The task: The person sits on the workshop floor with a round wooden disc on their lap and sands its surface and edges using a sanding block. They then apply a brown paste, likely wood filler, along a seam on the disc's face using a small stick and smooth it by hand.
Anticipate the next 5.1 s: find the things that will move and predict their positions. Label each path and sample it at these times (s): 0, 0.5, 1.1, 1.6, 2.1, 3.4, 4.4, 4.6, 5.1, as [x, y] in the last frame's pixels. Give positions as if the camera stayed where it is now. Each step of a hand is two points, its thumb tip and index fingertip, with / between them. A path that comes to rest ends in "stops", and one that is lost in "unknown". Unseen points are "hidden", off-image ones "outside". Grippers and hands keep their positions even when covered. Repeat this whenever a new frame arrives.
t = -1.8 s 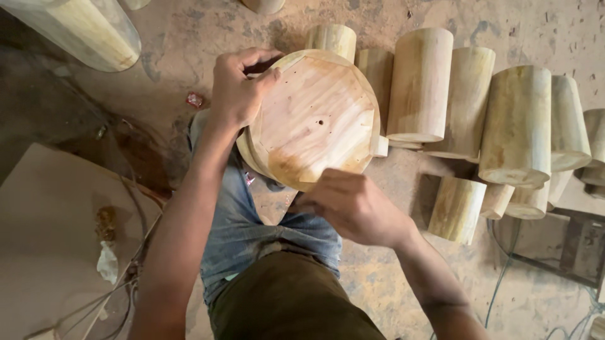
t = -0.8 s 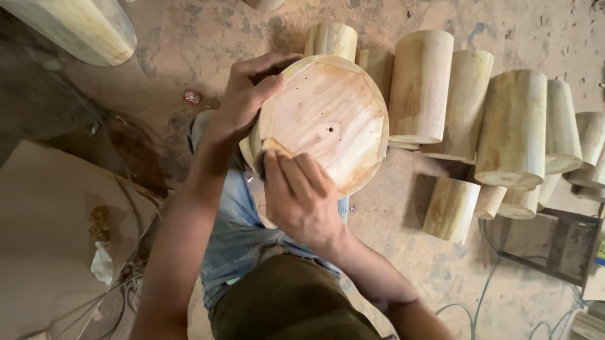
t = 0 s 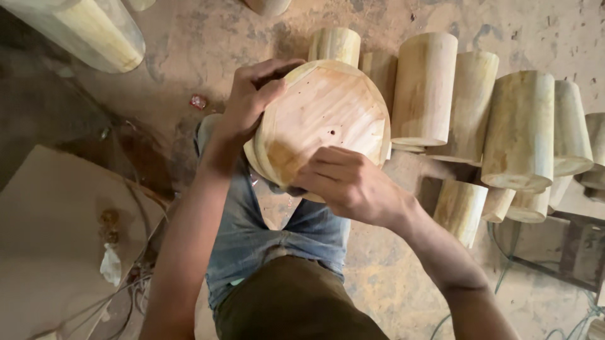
large wooden cylinder with round end faces: [321, 130] [324, 133] [323, 115] [321, 118] [326, 118] [324, 129] [330, 128] stops
small dark putty scraper: [296, 189] [373, 159] [310, 92] [316, 101] [330, 75] [292, 125] [316, 91] [296, 127] [319, 134]
left hand: [285, 84]/[300, 65] [274, 85]/[285, 72] [280, 116]/[281, 64] [276, 119]/[276, 70] [279, 117]/[280, 72] [234, 100]/[273, 79] [250, 113]/[273, 82] stops
right hand: [308, 194]/[300, 178] [375, 162]/[378, 151] [327, 100]/[308, 75] [328, 96]/[313, 94] [349, 77]/[332, 57] [291, 130]/[286, 119] [316, 87]/[309, 81] [305, 138]/[299, 127] [335, 138]/[324, 126]

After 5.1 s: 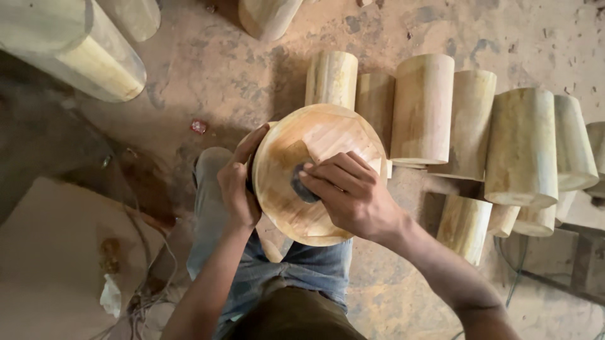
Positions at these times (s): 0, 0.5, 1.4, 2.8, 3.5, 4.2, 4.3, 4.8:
large wooden cylinder with round end faces: [319, 175] [319, 175] [307, 181] [335, 192] [339, 194] [334, 190] stops
small dark putty scraper: [303, 182] [274, 176] [325, 157] [355, 198] [380, 194] [374, 209] [369, 207] [361, 196]
left hand: [234, 163]/[259, 130] [234, 168]/[260, 132] [227, 175]/[253, 142] [278, 204]/[271, 153] [280, 208]/[275, 152] [274, 203]/[268, 151] stops
right hand: [320, 185]/[309, 175] [281, 191]/[280, 180] [331, 168]/[327, 155] [365, 198]/[352, 195] [380, 198]/[375, 189] [385, 219]/[373, 210] [380, 219]/[369, 211] [364, 194]/[362, 193]

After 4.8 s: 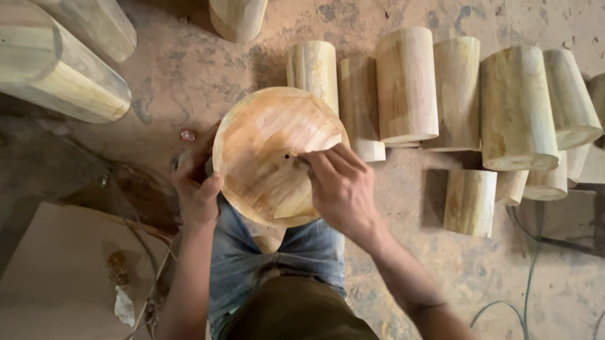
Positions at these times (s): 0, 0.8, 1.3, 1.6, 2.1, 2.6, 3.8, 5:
large wooden cylinder with round end faces: [281, 157] [282, 156] [281, 156] [281, 156] [281, 156] [282, 156] [274, 156] [255, 151]
small dark putty scraper: [302, 160] [312, 154] [301, 163] [289, 152] [292, 147] [283, 187] [295, 194] [326, 117]
right hand: [305, 157]/[304, 156] [328, 161]/[315, 155] [304, 171]/[303, 162] [292, 152]/[287, 151] [287, 147]/[286, 142] [299, 192]/[288, 184] [302, 206]/[295, 197] [332, 122]/[321, 116]

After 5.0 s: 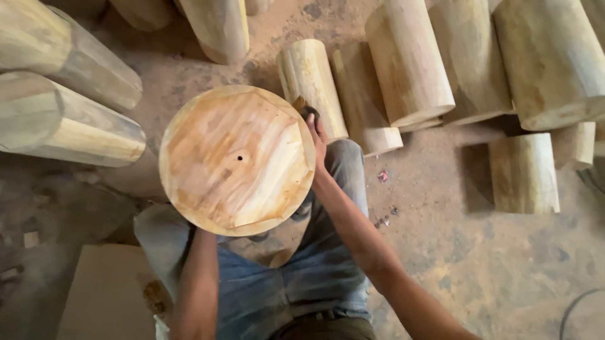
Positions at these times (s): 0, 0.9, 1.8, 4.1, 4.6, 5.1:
large wooden cylinder with round end faces: [238, 162] [244, 144] [227, 203] [241, 155] [261, 148] [211, 168]
small dark putty scraper: [305, 110] [283, 75] [309, 115] hidden hidden [302, 231]
right hand: [312, 115]/[301, 112] [302, 80]/[287, 81] [321, 126]/[306, 119] unknown

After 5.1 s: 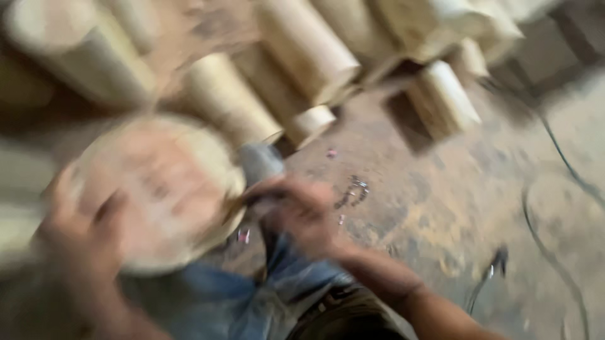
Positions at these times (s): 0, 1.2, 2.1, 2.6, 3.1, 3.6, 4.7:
large wooden cylinder with round end faces: [156, 194] [166, 206] [179, 190] stops
small dark putty scraper: [248, 201] [332, 124] [260, 192] [258, 209] [253, 189] [258, 240] [259, 200]
left hand: [126, 192]/[75, 167] [139, 226]/[99, 216] [174, 180]/[124, 132] [175, 180]/[124, 133] stops
right hand: [266, 208]/[253, 195] [350, 126]/[352, 110] [279, 195]/[258, 191] [275, 218]/[255, 215] [259, 190]/[255, 189] [273, 242]/[260, 241] [281, 195]/[267, 201]

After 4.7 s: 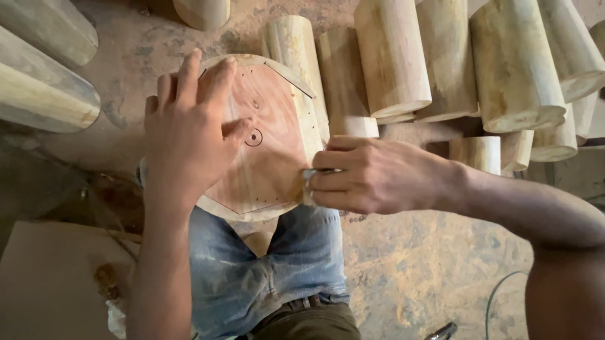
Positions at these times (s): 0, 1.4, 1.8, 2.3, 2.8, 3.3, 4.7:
small dark putty scraper: [311, 185] [325, 152] [298, 201] [308, 233] [308, 201] [313, 179] [307, 188]
right hand: [331, 191]/[319, 191] [340, 150]/[330, 142] [310, 198]/[304, 196] [323, 243]/[313, 232] [319, 210]/[308, 204] [318, 184]/[316, 180] [326, 190]/[314, 194]

